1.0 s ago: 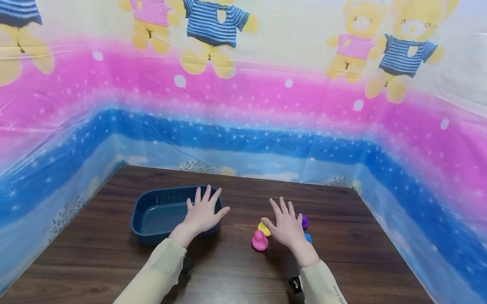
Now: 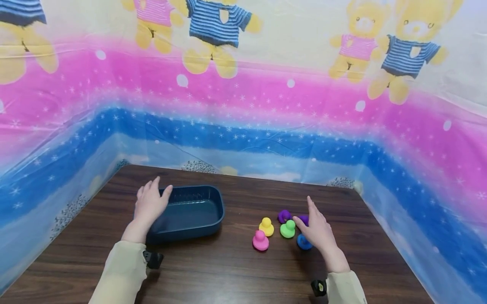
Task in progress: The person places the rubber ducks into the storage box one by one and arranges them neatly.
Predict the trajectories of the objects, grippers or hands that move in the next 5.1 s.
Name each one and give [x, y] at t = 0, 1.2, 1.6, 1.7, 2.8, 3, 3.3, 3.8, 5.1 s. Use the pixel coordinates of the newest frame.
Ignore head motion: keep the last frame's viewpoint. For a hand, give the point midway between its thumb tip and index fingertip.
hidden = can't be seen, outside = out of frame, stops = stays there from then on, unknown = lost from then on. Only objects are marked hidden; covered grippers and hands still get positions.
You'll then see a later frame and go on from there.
dark blue storage box: [179, 214] [179, 214] [178, 214] [178, 214] [200, 215] [203, 216] stops
blue rubber duck: [304, 242] [304, 242] [304, 242] [304, 242] [305, 242] [305, 242] [304, 241] [306, 235] [271, 198]
left hand: [164, 180] [136, 198] [138, 200] [139, 200] [161, 201] [164, 200] stops
right hand: [294, 204] [303, 222] [302, 225] [301, 226] [296, 234] [295, 235] [294, 236] [297, 231] [263, 195]

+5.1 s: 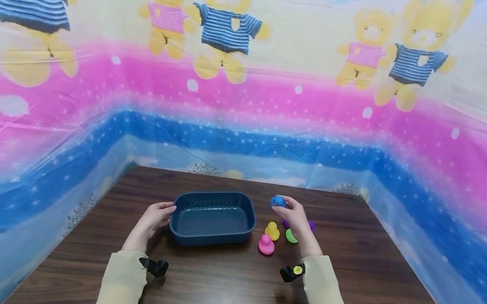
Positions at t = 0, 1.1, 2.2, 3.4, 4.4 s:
blue rubber duck: [278, 202] [198, 198] [184, 214] stops
right hand: [269, 198] [193, 196] [180, 212] [232, 185] [293, 200]

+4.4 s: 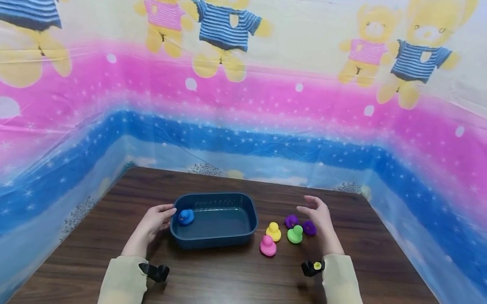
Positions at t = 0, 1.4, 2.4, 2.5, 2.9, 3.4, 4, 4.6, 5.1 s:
purple rubber duck: [310, 228] [309, 226] [319, 222] [319, 222] [315, 220] [303, 205] [256, 181] [214, 193] [205, 201]
right hand: [294, 200] [301, 222] [307, 217] [307, 217] [305, 215] [294, 201] [248, 180] [207, 191] [198, 201]

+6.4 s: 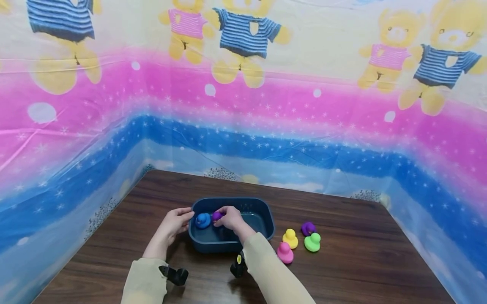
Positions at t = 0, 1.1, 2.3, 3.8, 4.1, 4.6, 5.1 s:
green rubber duck: [313, 242] [313, 242] [313, 242] [314, 240] [317, 238] [322, 236] [321, 236]
right hand: [212, 216] [237, 199] [313, 222] [308, 231] [310, 229] [314, 228] [314, 227]

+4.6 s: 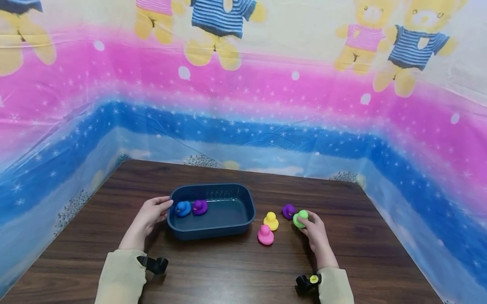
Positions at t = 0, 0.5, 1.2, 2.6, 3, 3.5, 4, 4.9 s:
green rubber duck: [301, 219] [300, 219] [282, 197] [222, 197] [218, 202] stops
right hand: [294, 211] [294, 211] [276, 191] [216, 191] [213, 196] [212, 199] [212, 199] [227, 181]

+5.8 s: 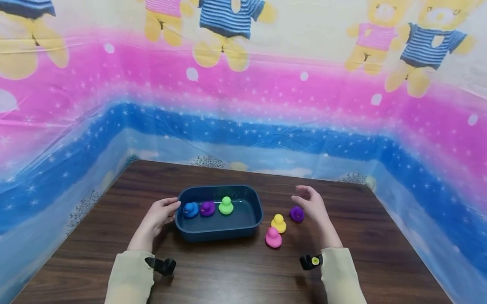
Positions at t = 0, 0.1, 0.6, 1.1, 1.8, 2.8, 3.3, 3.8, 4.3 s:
purple rubber duck: [297, 215] [297, 215] [297, 215] [297, 214] [297, 213] [303, 210] [304, 210] [292, 200] [257, 191]
right hand: [288, 190] [291, 192] [294, 203] [291, 207] [290, 210] [294, 207] [295, 207] [284, 197] [251, 188]

